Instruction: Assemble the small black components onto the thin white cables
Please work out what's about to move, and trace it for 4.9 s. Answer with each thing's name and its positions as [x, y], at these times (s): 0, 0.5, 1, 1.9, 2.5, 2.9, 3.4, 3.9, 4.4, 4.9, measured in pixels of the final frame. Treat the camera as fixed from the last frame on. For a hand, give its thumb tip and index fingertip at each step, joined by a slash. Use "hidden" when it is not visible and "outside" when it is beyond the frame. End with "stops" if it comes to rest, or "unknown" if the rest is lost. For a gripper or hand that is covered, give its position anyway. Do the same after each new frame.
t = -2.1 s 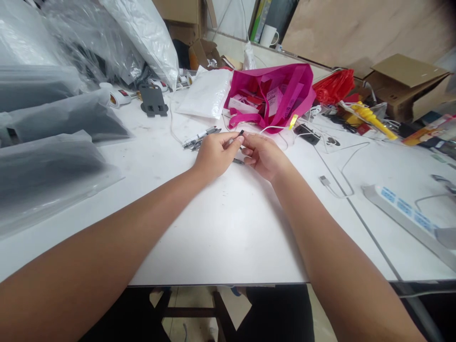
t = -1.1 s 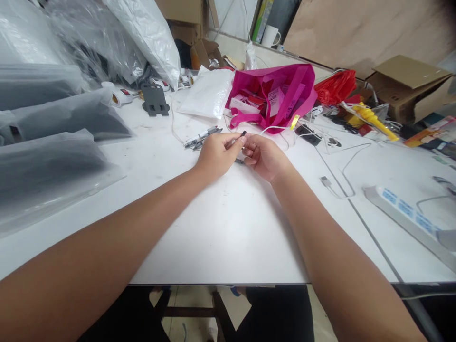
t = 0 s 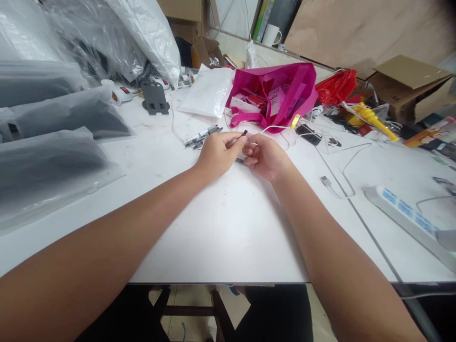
pen barrel with black tip: [241, 137] [239, 136] [240, 137] [241, 139] [228, 134] [228, 131] [238, 131] stops
left hand: [246, 140]/[246, 149] [246, 139]/[246, 149] [246, 140]/[243, 151] [247, 141]/[244, 153] [240, 132]/[239, 141] [239, 129]/[235, 138] [243, 134]/[238, 147] stops

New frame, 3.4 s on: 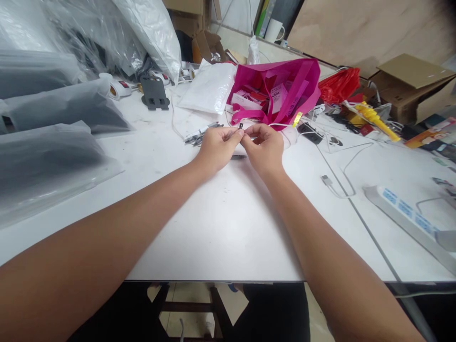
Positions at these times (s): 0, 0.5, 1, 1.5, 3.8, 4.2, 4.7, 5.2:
pen barrel with black tip: [239, 128] [240, 129] [240, 129] [241, 128] [228, 128] [227, 129] [232, 125] [235, 125]
left hand: [243, 131]/[238, 145] [244, 132]/[240, 146] [244, 131]/[243, 144] [244, 131]/[239, 144] [243, 125]/[243, 134] [245, 127]/[243, 135] [241, 126]/[239, 134] [243, 126]/[237, 137]

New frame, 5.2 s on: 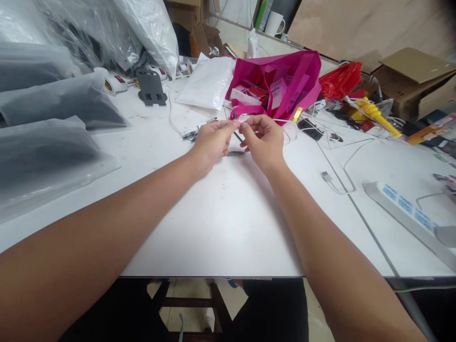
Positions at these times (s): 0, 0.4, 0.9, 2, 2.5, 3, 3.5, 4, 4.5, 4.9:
pen barrel with black tip: [233, 120] [238, 122] [239, 124] [240, 123] [240, 124] [240, 124] [241, 125] [231, 122] stops
left hand: [242, 121]/[235, 132] [247, 125]/[242, 137] [246, 127]/[243, 140] [247, 127]/[242, 140] [248, 126]/[245, 138] [247, 129]/[239, 141] [248, 130]/[243, 141] [242, 123]/[238, 134] [242, 121]/[240, 133] [244, 121]/[242, 132]
right hand: [236, 120]/[245, 127] [240, 126]/[248, 125] [240, 123]/[248, 126] [239, 120]/[249, 127] [239, 123]/[250, 126] [239, 126]/[251, 127] [242, 128]/[255, 130] [279, 121]/[282, 120] [238, 122]/[244, 132] [237, 124]/[243, 134]

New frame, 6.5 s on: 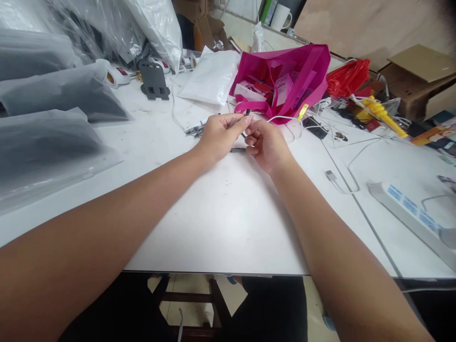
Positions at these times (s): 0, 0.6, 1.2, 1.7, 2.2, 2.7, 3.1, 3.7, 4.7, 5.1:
left hand: [255, 116]/[250, 130] [251, 116]/[250, 128] [251, 116]/[249, 130] [254, 117]/[249, 132] [255, 119]/[250, 133] [253, 121]/[252, 134] [254, 122]/[253, 134] [251, 124]/[251, 135] stops

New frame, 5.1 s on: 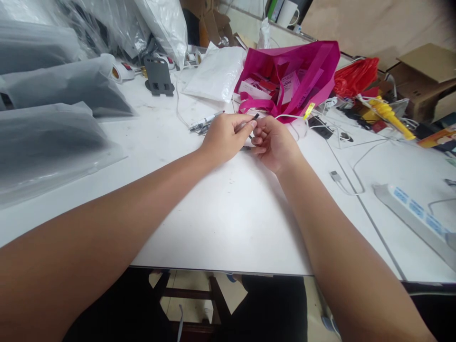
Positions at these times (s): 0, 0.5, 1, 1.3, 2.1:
left hand: [255, 124]/[253, 133] [256, 125]/[252, 134] [257, 125]/[251, 135] [260, 127]/[255, 138] [257, 130]/[254, 142]

